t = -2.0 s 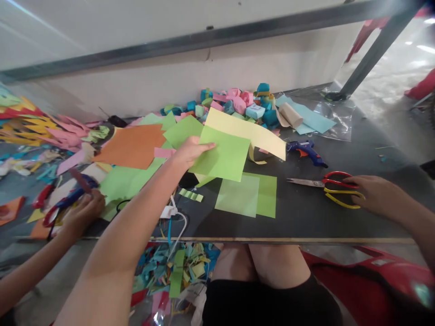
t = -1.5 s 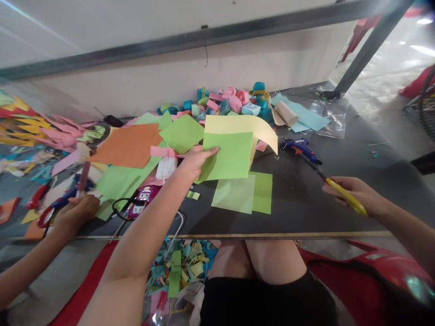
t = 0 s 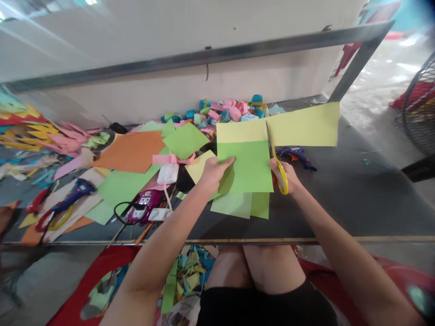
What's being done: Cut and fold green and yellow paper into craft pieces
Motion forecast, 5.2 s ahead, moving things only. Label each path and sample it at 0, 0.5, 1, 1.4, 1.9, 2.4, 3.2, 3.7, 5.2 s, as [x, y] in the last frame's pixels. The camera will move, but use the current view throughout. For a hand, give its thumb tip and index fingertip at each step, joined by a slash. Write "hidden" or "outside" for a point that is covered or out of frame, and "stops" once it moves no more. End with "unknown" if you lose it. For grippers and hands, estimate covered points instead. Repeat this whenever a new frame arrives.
red and yellow handled scissors: [276, 163] [279, 165] [279, 165] [274, 166] [288, 152] [280, 162] [298, 161] [290, 162] hidden
bright green paper square: [245, 167] [246, 165] [245, 169] [243, 171] [231, 170] [233, 164] [252, 145] [241, 148] [220, 140]
pale yellow paper sheet: [242, 132] [245, 131] [246, 137] [242, 142] [238, 135] [259, 136] [286, 132] [273, 136] [245, 121]
left hand: [236, 158]/[232, 159] [240, 156]/[236, 157] [239, 159]/[234, 160] [237, 162]/[232, 163] [226, 157]/[220, 157] [238, 153]/[232, 146] [240, 147]/[237, 147] [235, 151]/[231, 148] [215, 144]/[211, 144]
right hand: [266, 158]/[273, 176] [268, 156]/[273, 175] [268, 154]/[270, 173] [260, 154]/[269, 172] [274, 151]/[277, 159] [257, 165]/[262, 158] [274, 155]/[281, 151] [268, 160]/[274, 157] unknown

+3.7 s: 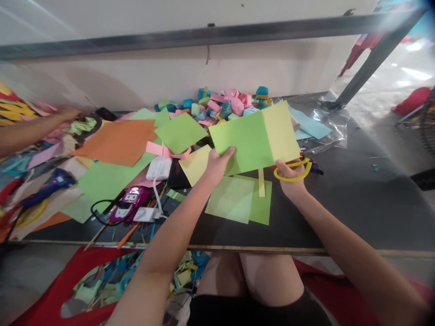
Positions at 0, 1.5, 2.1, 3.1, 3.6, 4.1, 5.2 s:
red and yellow handled scissors: [300, 164] hidden [275, 163] [278, 164] stops
bright green paper square: [243, 144] [220, 133] [222, 134] [222, 130] [223, 131] stops
pale yellow paper sheet: [281, 132] [249, 113] [252, 109] [254, 105] stops
left hand: [236, 146]/[232, 143] [214, 138]/[209, 138] [216, 141]/[213, 141] stops

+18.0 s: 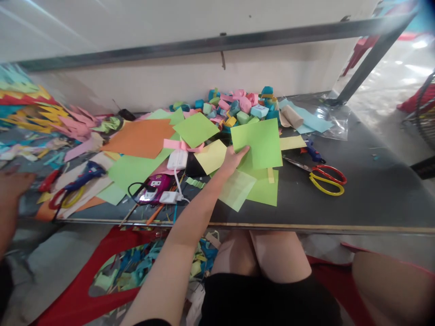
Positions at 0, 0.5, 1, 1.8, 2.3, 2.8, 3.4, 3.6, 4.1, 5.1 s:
bright green paper square: [258, 145] [257, 146] [257, 145] [276, 136] [307, 120] [274, 148] [264, 181] [264, 183] [259, 185] [259, 185]
pale yellow paper sheet: hidden hidden [233, 136] [208, 130] [216, 131] [207, 138] [221, 161] [230, 150] [259, 138] [267, 155]
pale yellow paper square: [211, 157] [211, 157] [211, 157] [211, 157] [211, 157] [211, 157] [223, 179] [233, 170] [257, 149] [267, 150]
green paper sheet: hidden hidden hidden [232, 162] [232, 162] [232, 162] [232, 162] [232, 162] [247, 160] [240, 167]
left hand: [249, 146]/[246, 143] [250, 147]/[247, 143] [252, 148]/[245, 143] [208, 133]/[197, 128] [216, 136]/[207, 130] [204, 141]/[196, 139] [215, 165]/[206, 155] [223, 150]/[216, 143] [247, 136]/[235, 135] [255, 150]/[250, 152]

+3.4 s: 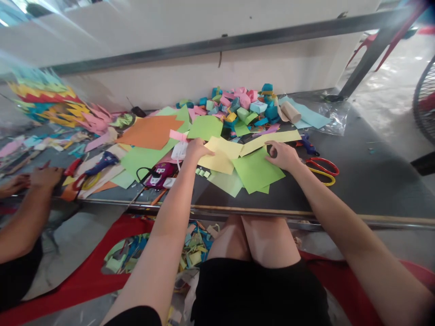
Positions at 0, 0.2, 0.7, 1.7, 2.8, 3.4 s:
pale yellow paper sheet: [221, 153] [228, 143] [254, 130] [262, 146] hidden [262, 143]
pale yellow paper square: [217, 165] [224, 154] [245, 135] [257, 139] hidden [253, 141]
green paper sheet: [221, 145] [221, 145] [239, 147] [237, 159] [244, 178] [244, 178]
left hand: [215, 157]/[207, 148] [222, 142]/[215, 135] [243, 127]/[232, 128] [250, 141]/[247, 144] [229, 130]/[233, 129] [247, 139]/[247, 135]
right hand: [267, 157]/[264, 145] [262, 155]/[262, 144] [268, 148]/[270, 127] [266, 148]/[267, 147] unknown

